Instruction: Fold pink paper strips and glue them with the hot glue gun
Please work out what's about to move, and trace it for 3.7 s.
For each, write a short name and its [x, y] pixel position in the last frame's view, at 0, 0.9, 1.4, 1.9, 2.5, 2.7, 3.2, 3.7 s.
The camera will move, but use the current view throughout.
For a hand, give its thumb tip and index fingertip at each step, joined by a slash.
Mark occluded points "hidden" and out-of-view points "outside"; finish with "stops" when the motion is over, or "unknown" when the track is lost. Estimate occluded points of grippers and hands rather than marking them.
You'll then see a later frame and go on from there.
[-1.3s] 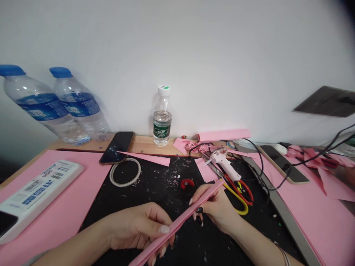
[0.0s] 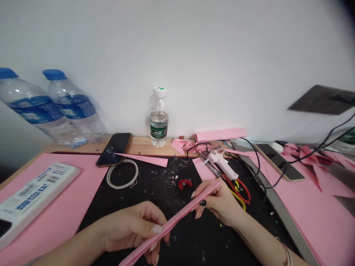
long folded pink paper strip: [172, 222] [168, 219] [168, 218] [166, 216] [167, 215] [167, 213] stops
left hand: [163, 229]/[167, 239] [162, 223]/[165, 232] [162, 222]/[165, 231] [159, 220]/[164, 224] [160, 220]/[164, 225] [163, 218]/[170, 221] [167, 218]/[170, 226] [167, 217]/[168, 226]
right hand: [197, 202]/[194, 196] [201, 190]/[190, 189] [203, 185]/[191, 189] [207, 183]/[194, 179] [206, 180]/[197, 180] [206, 177]/[199, 174] [205, 176]/[200, 177] [206, 175]/[201, 177]

